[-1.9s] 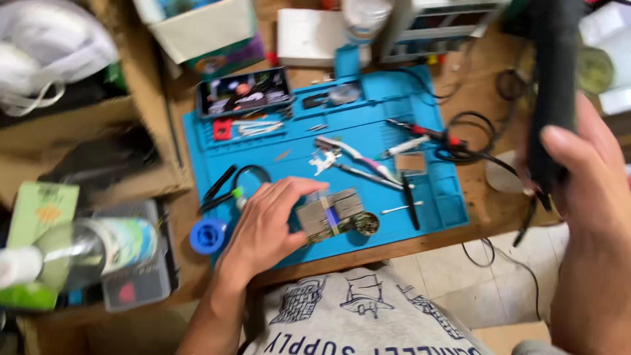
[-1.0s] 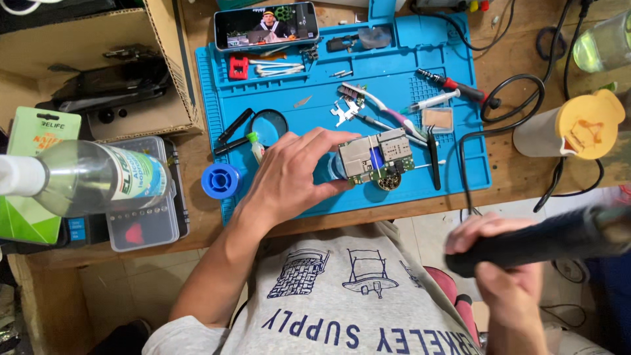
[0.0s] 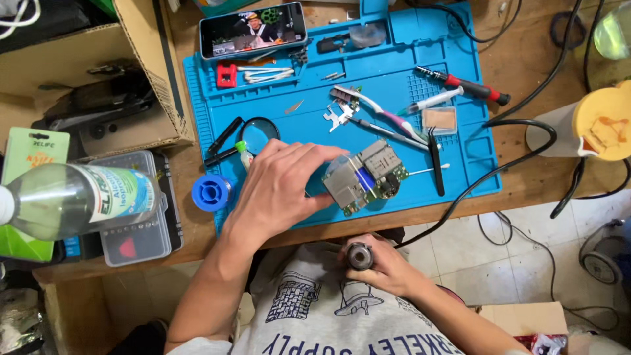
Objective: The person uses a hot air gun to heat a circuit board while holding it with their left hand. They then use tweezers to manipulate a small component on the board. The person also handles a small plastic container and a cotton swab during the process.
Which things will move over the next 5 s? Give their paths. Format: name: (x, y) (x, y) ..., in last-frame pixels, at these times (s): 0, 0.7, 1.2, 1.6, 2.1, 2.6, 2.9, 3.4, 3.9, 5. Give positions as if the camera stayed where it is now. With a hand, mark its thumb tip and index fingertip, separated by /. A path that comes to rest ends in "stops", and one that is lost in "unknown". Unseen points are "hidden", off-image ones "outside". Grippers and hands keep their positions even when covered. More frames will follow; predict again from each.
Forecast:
black hot air gun: (360, 256) (374, 259) (390, 248) (400, 247) (378, 236) (369, 236) (371, 240) (371, 246) stops
circuit board strapped to a small plastic bottle: (363, 177) (357, 152) (377, 141) (372, 131) (368, 160) (366, 160) (361, 169) (363, 180) (363, 179) (359, 184)
left hand: (342, 190)/(344, 157) (349, 209)/(319, 164) (355, 221)/(327, 171) (357, 240)/(335, 171) (350, 238)/(329, 174) (353, 231)/(327, 174) (353, 231)/(326, 172) (352, 222)/(326, 175) (351, 221)/(325, 172) (355, 216)/(330, 171)
right hand: (345, 271)/(345, 253) (358, 287)/(349, 261) (377, 283)/(361, 248) (381, 282)/(370, 240) (370, 274)/(351, 248) (365, 268)/(349, 245) (365, 271)/(350, 248) (366, 273)/(346, 244) (365, 271)/(345, 245) (367, 273)/(355, 258)

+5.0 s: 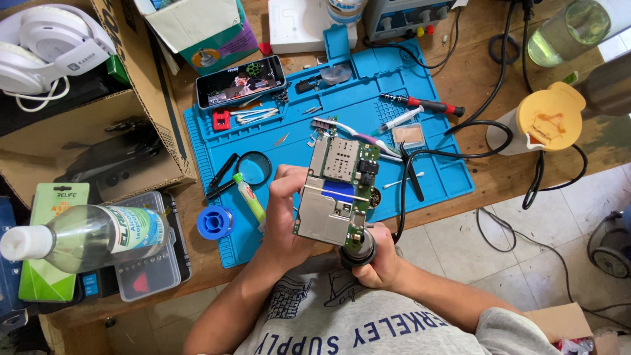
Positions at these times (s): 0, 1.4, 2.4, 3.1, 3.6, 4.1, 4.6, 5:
circuit board strapped to a small plastic bottle: (337, 191) (340, 195) (342, 199) (341, 199) (342, 199) (346, 198) (348, 201) (343, 196)
right hand: (356, 270)/(348, 263) (356, 270)/(359, 260) (354, 267)/(360, 257) (355, 269)/(357, 257) (355, 268)/(356, 257) (357, 269)/(347, 263) stops

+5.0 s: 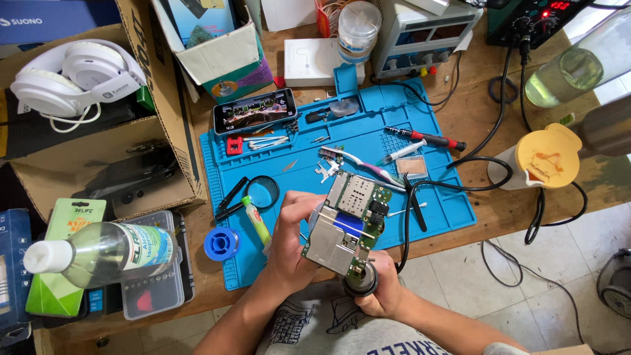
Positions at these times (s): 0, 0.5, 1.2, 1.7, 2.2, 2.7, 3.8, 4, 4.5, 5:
right hand: (359, 296)/(349, 286) (360, 296)/(349, 286) (360, 295)/(350, 286) (360, 295)/(349, 285) (359, 294)/(358, 284) (360, 293)/(363, 283) stops

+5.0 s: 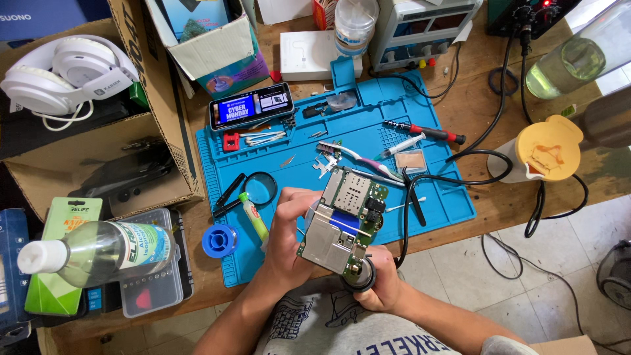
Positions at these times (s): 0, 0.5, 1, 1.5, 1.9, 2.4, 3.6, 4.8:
black hot air gun: (360, 276) (360, 277) (359, 277) (359, 277) (359, 278) (359, 278) (378, 283) (330, 300)
circuit board strapped to a small plastic bottle: (343, 221) (343, 222) (343, 222) (342, 223) (343, 223) (344, 222) (314, 196) (309, 196)
left hand: (338, 244)/(319, 205) (336, 243)/(319, 205) (333, 241)/(319, 205) (331, 247)/(319, 205) (334, 244)/(319, 206) (335, 241)/(319, 205) (319, 227)/(294, 195) (360, 310)/(365, 278)
right hand: (356, 291)/(362, 279) (357, 292)/(363, 279) (357, 291)/(365, 280) (355, 291)/(363, 280) (356, 292)/(364, 281) (357, 290)/(362, 280) (372, 297)/(366, 270) (433, 198)/(434, 195)

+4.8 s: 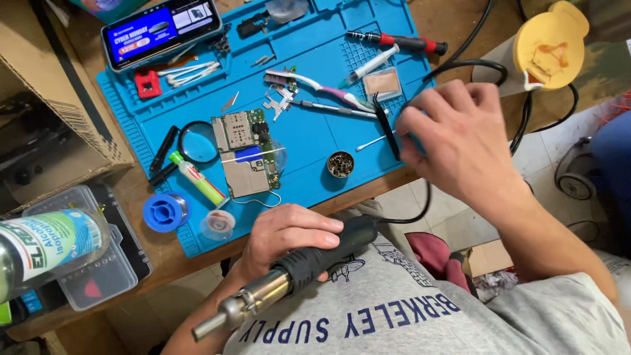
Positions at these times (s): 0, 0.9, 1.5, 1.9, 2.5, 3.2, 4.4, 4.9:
black hot air gun: (296, 271) (281, 266) (286, 268) (286, 267) (287, 268) (287, 266) (284, 265) (314, 278)
black tweezers: (386, 128) (319, 157) (313, 164) (316, 169) (322, 176) (328, 180) (335, 180) (381, 131)
left hand: (332, 276)/(334, 239) (312, 260)/(316, 229) (317, 263)/(320, 232) (314, 259)/(319, 233) (314, 250)/(321, 232) (310, 248)/(323, 232) (306, 245)/(320, 231) (338, 286)/(350, 244)
right hand: (408, 130)/(410, 126) (336, 156)/(334, 135) (328, 159)/(323, 134) (327, 162)/(326, 138) (327, 171)/(327, 144) (330, 170)/(329, 146) (329, 167)/(331, 145) (371, 136)/(371, 123)

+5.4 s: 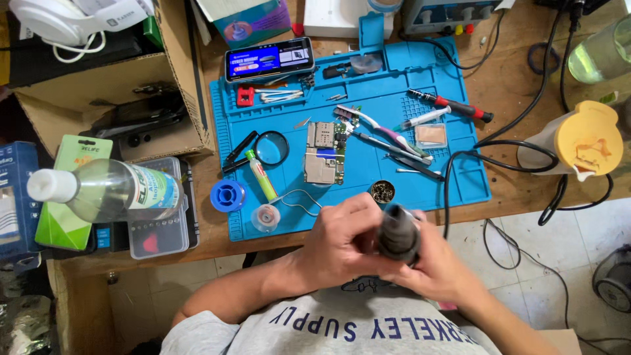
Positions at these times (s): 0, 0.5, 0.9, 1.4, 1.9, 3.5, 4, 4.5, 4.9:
black hot air gun: (398, 235) (435, 200) (426, 201) (417, 198) (430, 195) (450, 200) (451, 193) (447, 195) (437, 199)
circuit board strapped to a small plastic bottle: (324, 153) (324, 153) (330, 149) (332, 154) (340, 155) (327, 151) stops
isopropyl alcohol bottle with white cap: (113, 190) (113, 190) (113, 190) (113, 190) (113, 190) (260, 13) outside (302, 5) (302, 5)
left hand: (404, 267)/(380, 239) (327, 205)/(287, 164) (334, 183)/(319, 137) (320, 181)/(307, 138) (322, 184)/(308, 132) outside outside unknown
right hand: (381, 270)/(384, 248) (397, 248)/(385, 223) (388, 243)/(380, 217) (371, 238)/(367, 214) (383, 227)/(376, 210) (408, 217)/(395, 214) (407, 224)/(397, 209) (399, 230)/(388, 210) (392, 224)/(393, 208)

